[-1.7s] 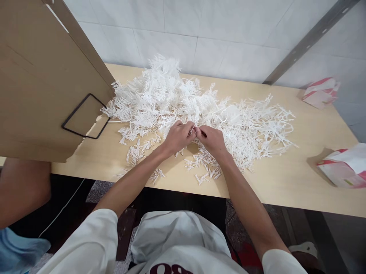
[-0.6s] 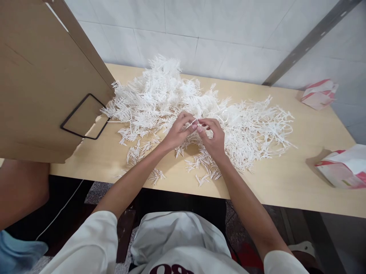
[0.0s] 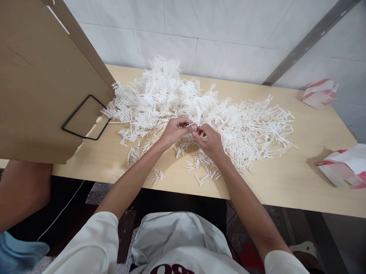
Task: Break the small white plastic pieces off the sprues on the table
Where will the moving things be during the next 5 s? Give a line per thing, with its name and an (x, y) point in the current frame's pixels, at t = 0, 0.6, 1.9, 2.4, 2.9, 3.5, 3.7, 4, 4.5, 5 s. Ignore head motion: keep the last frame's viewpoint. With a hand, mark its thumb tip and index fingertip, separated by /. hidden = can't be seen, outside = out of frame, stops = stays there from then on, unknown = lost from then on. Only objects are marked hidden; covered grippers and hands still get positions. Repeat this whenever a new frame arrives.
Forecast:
white branched plastic sprue: (193, 126) (193, 131) (193, 131) (193, 132) (187, 123) (181, 119) (188, 125) (195, 126) stops
left hand: (199, 128)/(195, 127) (196, 131)/(196, 133) (199, 130)/(197, 132) (195, 129)/(195, 133) (194, 121)/(190, 122) (185, 111)/(186, 115) (187, 113)/(195, 118) (200, 130)/(201, 120) (202, 131)/(199, 126) (203, 135)/(203, 119)
right hand: (194, 133)/(194, 132) (196, 136)/(198, 141) (196, 135)/(197, 139) (197, 135)/(198, 141) (194, 131)/(193, 128) (190, 137)/(191, 141) (196, 130)/(196, 126) (196, 127)/(196, 128) (204, 129)/(207, 126) (198, 131)/(202, 127)

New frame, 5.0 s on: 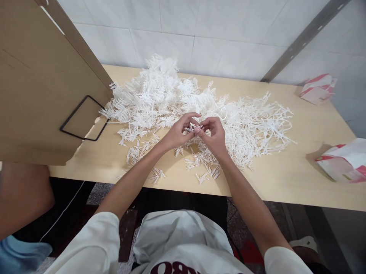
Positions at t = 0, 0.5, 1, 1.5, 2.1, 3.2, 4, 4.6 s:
left hand: (202, 133)/(201, 117) (198, 127)/(191, 123) (197, 124)/(194, 122) (197, 123)/(194, 123) (197, 126)/(194, 124) (196, 129)/(195, 127) (198, 129)/(197, 131) (199, 126)/(196, 127)
right hand: (196, 129)/(200, 125) (204, 125)/(204, 117) (199, 125)/(202, 123) (197, 127)/(196, 121) (198, 127)/(197, 122) (196, 128)/(194, 125) (199, 125)/(197, 126) (199, 124)/(196, 122)

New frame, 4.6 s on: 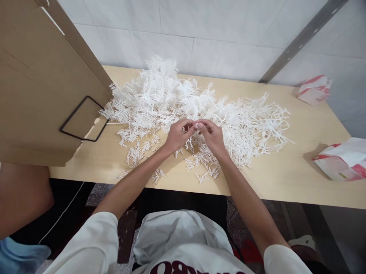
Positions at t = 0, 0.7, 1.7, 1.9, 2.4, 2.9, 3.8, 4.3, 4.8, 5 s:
white branched plastic sprue: (195, 132) (192, 132) (190, 124) (187, 124) (172, 117) (190, 125) (194, 128) (196, 123) (196, 125) (195, 127)
left hand: (199, 126)/(196, 127) (194, 120)/(194, 123) (186, 111)/(193, 121) (179, 106)/(191, 118) (152, 98)/(172, 104) (179, 108)/(192, 114) (202, 131)/(197, 127) (196, 126)/(194, 130) (197, 129)/(195, 131) (199, 125)/(194, 132)
right hand: (198, 124)/(196, 122) (206, 121)/(203, 116) (202, 125)/(198, 122) (188, 135)/(188, 122) (196, 136)/(198, 138) (191, 136)/(192, 129) (200, 125)/(200, 120) (200, 123)/(198, 119) (198, 130)/(199, 119) (199, 127)/(200, 124)

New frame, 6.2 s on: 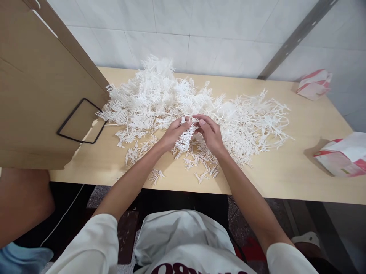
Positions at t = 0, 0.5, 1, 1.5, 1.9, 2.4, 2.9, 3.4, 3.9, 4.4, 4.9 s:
left hand: (193, 121)/(190, 123) (192, 125)/(188, 130) (189, 121)/(187, 125) (192, 125)/(190, 129) (186, 117)/(186, 121) (192, 125)/(190, 128) (184, 130)/(188, 128) (188, 127)/(187, 130) (188, 120)/(187, 123) (190, 126)/(188, 130) (189, 127)/(188, 130)
right hand: (199, 121)/(195, 117) (193, 126)/(194, 127) (196, 126)/(193, 123) (193, 127)/(191, 128) (197, 127)/(198, 130) (191, 129)/(191, 133) (192, 129)/(192, 135) (195, 129)/(195, 138) (194, 127)/(193, 126) (194, 131)/(195, 137) (195, 130)/(195, 138)

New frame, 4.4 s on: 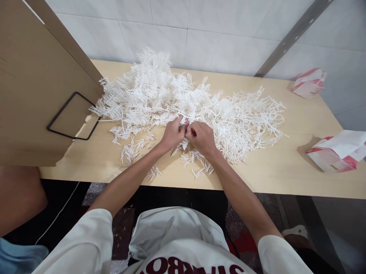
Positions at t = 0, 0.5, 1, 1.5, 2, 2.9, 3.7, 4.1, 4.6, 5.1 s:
white branched plastic sprue: (184, 124) (184, 122) (171, 116) (178, 128) (180, 131) (183, 120) (182, 118) (193, 117) (190, 122) (189, 124)
left hand: (187, 123)/(185, 127) (186, 124)/(185, 126) (177, 112)/(177, 117) (184, 115)/(183, 120) (186, 120)/(183, 123) (185, 117)/(186, 118) (168, 104)/(164, 100) (191, 120)/(188, 119) (192, 121)/(190, 120) (191, 122)/(191, 124)
right hand: (191, 127)/(192, 134) (192, 127)/(192, 134) (191, 133)/(192, 138) (185, 129)/(184, 123) (189, 131)/(187, 136) (183, 128)/(186, 125) (203, 117)/(203, 117) (197, 122)/(198, 122) (192, 121)/(190, 118) (191, 123)/(193, 127)

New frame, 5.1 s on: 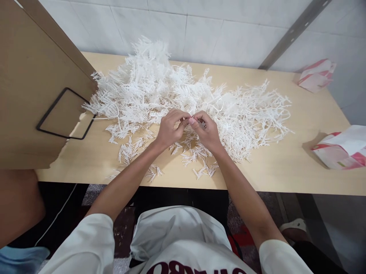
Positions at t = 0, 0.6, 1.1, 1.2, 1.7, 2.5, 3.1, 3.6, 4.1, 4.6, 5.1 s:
left hand: (192, 119)/(191, 121) (195, 121)/(193, 118) (189, 123)/(187, 127) (187, 123)/(186, 128) (190, 124)/(187, 128) (189, 113)/(186, 117) (192, 119)/(188, 120) (185, 119)/(185, 121) (193, 120)/(189, 122) (188, 123)/(186, 127) (191, 122)/(192, 120)
right hand: (191, 120)/(194, 124) (194, 117)/(192, 119) (192, 120)/(191, 123) (191, 121)/(190, 123) (196, 115)/(193, 118) (189, 121)/(188, 116) (191, 121)/(192, 120) (200, 117)/(200, 117) (194, 118)/(192, 116) (194, 123)/(190, 122) (198, 116)/(197, 113)

